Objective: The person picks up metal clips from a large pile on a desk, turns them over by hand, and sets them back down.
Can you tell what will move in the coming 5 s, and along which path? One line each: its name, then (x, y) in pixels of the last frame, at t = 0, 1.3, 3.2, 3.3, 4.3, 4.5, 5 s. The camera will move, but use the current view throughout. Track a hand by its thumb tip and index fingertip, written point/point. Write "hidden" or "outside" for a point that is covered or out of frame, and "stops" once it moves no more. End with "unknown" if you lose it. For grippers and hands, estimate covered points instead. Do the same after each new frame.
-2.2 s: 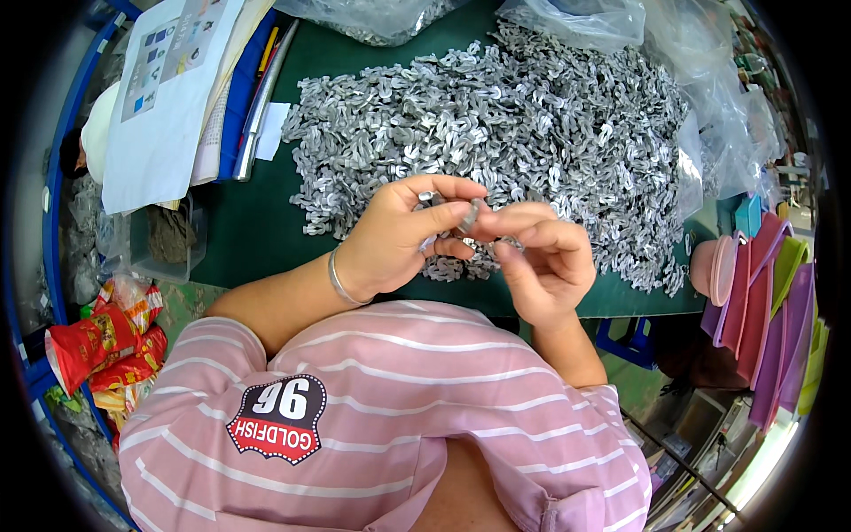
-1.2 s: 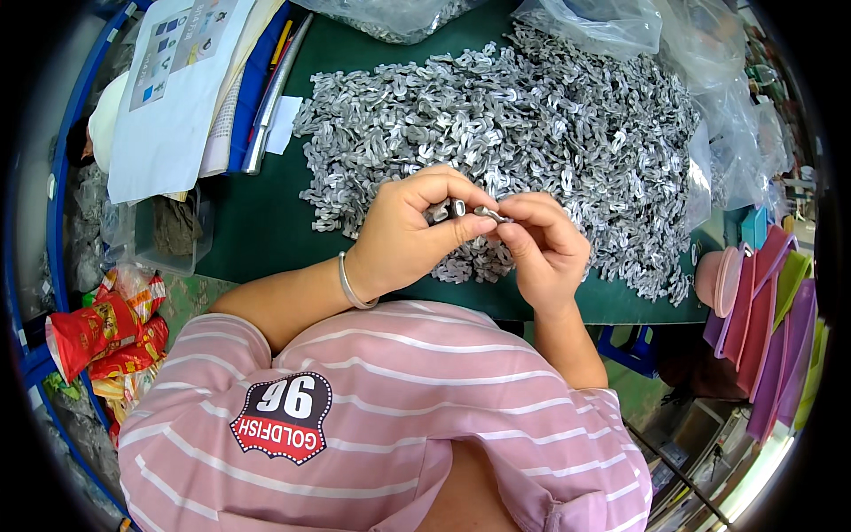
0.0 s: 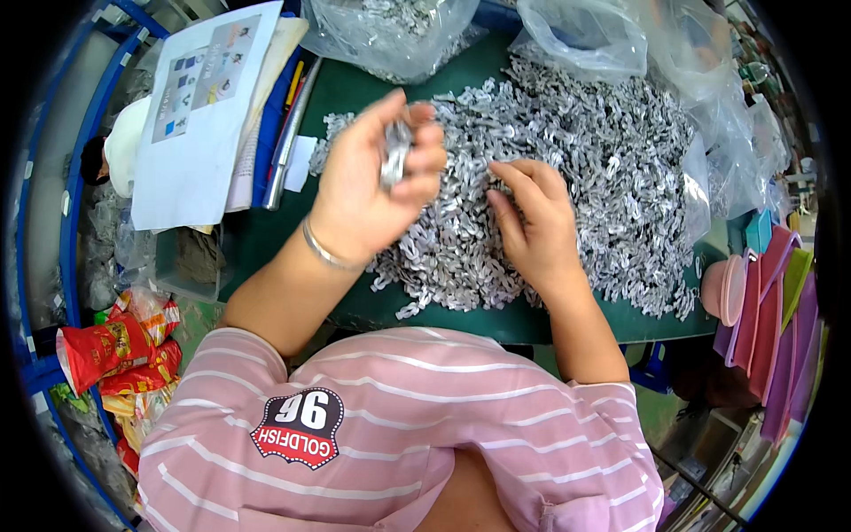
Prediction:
left hand: (395, 96)/(422, 112) (477, 270)/(486, 246) (475, 282)/(475, 262) (475, 285)/(475, 265) (458, 261)/(471, 266) (465, 258)/(471, 251) (479, 278)/(473, 261)
right hand: (500, 196)/(501, 176) (503, 269)/(540, 236) (497, 274)/(491, 262) (495, 277)/(490, 265) (505, 225)/(514, 215) (505, 231)/(514, 226) (491, 262)/(501, 258)

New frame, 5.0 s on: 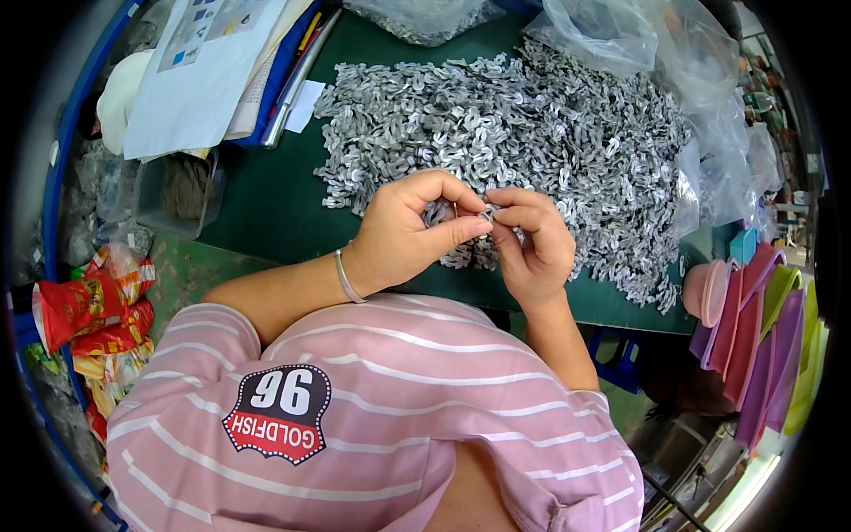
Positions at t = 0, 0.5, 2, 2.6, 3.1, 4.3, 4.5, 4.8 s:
handful of metal clips: hidden hidden hidden (451, 225) hidden (414, 248) (409, 234) hidden
left hand: (481, 227)/(476, 210) (474, 203)/(485, 201) (482, 229)/(488, 215) (476, 189)/(491, 195) (466, 191)/(475, 190) (454, 215)/(461, 221) (449, 201)/(452, 203) (447, 200)/(449, 198)
right hand: (492, 216)/(504, 211) (502, 220)/(536, 201) (509, 248)/(545, 225) (505, 188)/(520, 175) (513, 187)/(521, 176) (516, 202)/(519, 194) (496, 193)/(507, 182) (488, 213)/(501, 198)

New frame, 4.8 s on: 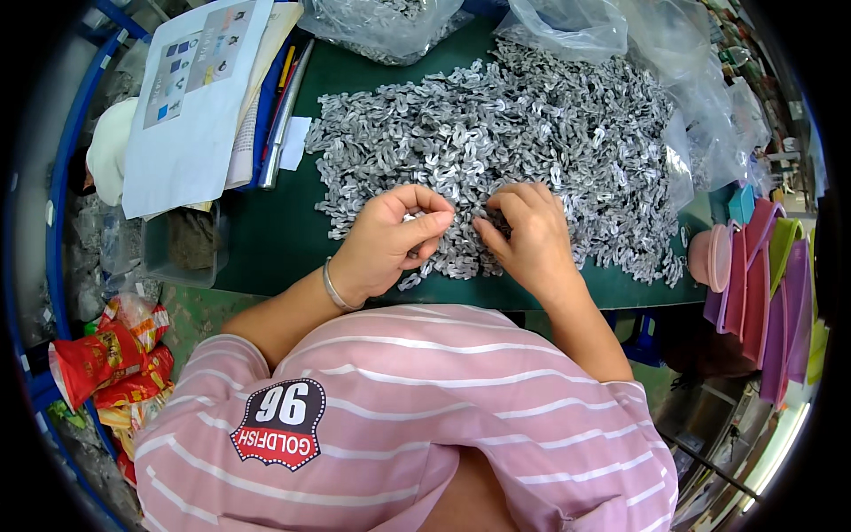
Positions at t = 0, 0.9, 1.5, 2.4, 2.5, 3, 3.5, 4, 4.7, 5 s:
handful of metal clips: hidden hidden (428, 236) (428, 239) (428, 239) (427, 240) hidden hidden (444, 255) (436, 222)
left hand: (446, 216)/(447, 214) (490, 227)/(489, 223) (439, 203)/(453, 205) (478, 239)/(485, 221) (473, 233)/(480, 222) (445, 203)/(464, 210) (454, 218)/(452, 214) (481, 238)/(482, 220) (473, 219)/(485, 222) (454, 177)/(474, 187)
right hand: (487, 220)/(497, 204) (513, 242)/(550, 220) (501, 255)/(507, 245) (501, 244)/(506, 237) (503, 242)/(510, 234) (509, 224)/(517, 215) (485, 229)/(486, 220) (497, 240)/(494, 227) (486, 256)/(507, 224) (520, 192)/(515, 181)

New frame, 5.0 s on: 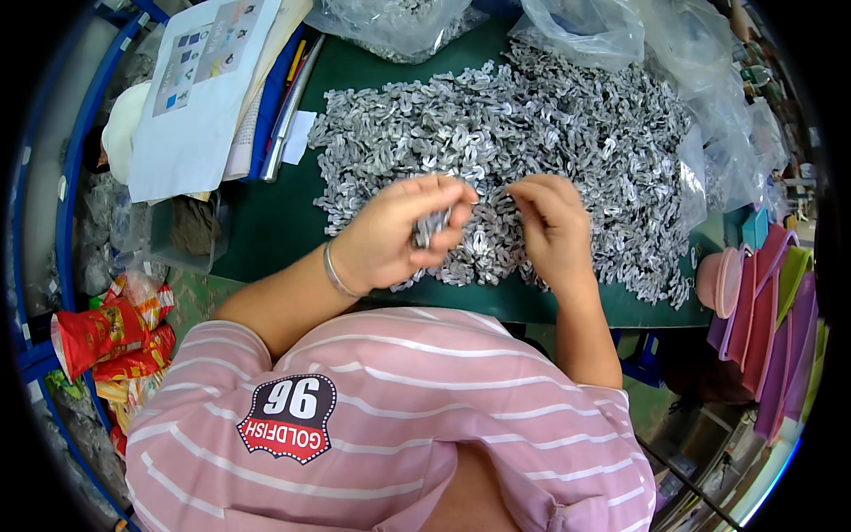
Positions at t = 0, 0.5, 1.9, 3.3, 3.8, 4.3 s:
handful of metal clips: hidden hidden (459, 242) hidden hidden (420, 220)
left hand: (451, 181)/(472, 193) outside (454, 212)/(475, 218) (455, 207)/(471, 207) (435, 201)/(441, 188) (464, 229)/(463, 217)
right hand: (522, 200)/(518, 188) (521, 203)/(525, 196) (484, 259)/(503, 251) (485, 241)/(511, 231) (488, 205)/(488, 197) (487, 228)/(490, 222)

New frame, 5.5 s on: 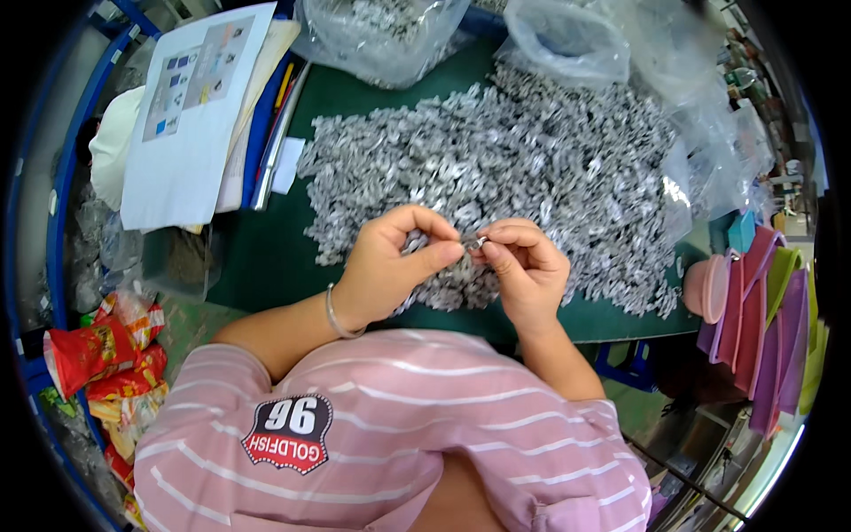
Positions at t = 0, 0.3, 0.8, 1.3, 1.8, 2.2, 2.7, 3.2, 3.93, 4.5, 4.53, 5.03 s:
handful of metal clips: (495, 352) (549, 417) hidden hidden hidden hidden (435, 253) hidden hidden hidden hidden hidden
small metal clip: hidden hidden hidden (492, 177) (500, 218) (477, 233) hidden hidden hidden hidden hidden hidden
left hand: (455, 246)/(454, 240) (584, 503)/(618, 469) unknown
right hand: (492, 242)/(493, 234) (582, 99)/(584, 92) (531, 138)/(529, 127) (503, 188)/(506, 172) (499, 226)/(507, 217) (481, 247)/(487, 236) (486, 252)/(481, 240) (492, 178)/(505, 172) (482, 165)/(492, 168) (492, 216)/(494, 208) (491, 218)/(492, 207) (530, 214)/(526, 203)

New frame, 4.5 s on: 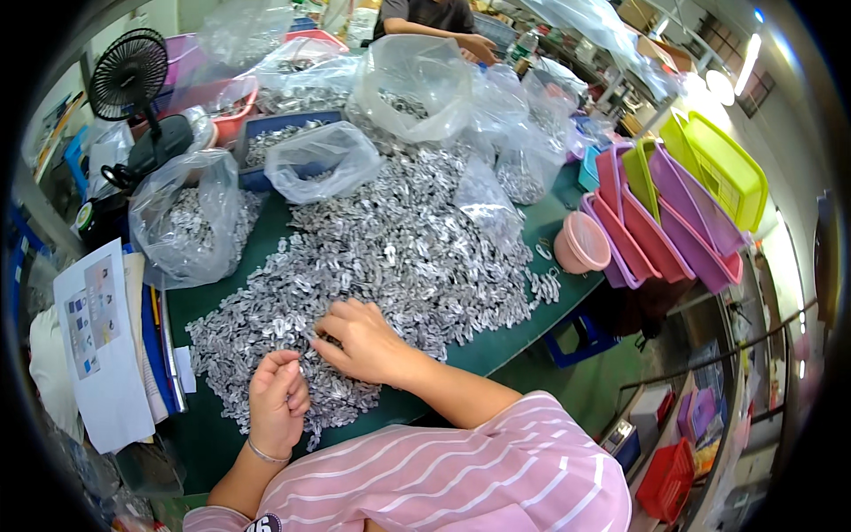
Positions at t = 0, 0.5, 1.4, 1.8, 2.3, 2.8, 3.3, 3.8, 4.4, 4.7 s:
small metal clip: hidden hidden hidden hidden hidden hidden hidden hidden (318, 340) (321, 371)
left hand: (292, 364)/(294, 358) (292, 371)/(296, 364) (328, 385)/(319, 372) (315, 373)/(319, 366) (311, 370)/(316, 372) (314, 370)/(315, 360) (319, 377)/(320, 364) (314, 372)/(323, 365) (315, 374)/(319, 370) (319, 377)/(312, 369)
right hand: (327, 344)/(324, 335) (354, 323)/(344, 319) (342, 373)/(335, 366) (338, 375)/(349, 344) (350, 312)/(348, 306) (338, 370)/(330, 364) (339, 372)/(327, 362) (337, 379)/(339, 346) (328, 344)/(326, 336) (330, 373)/(322, 360)

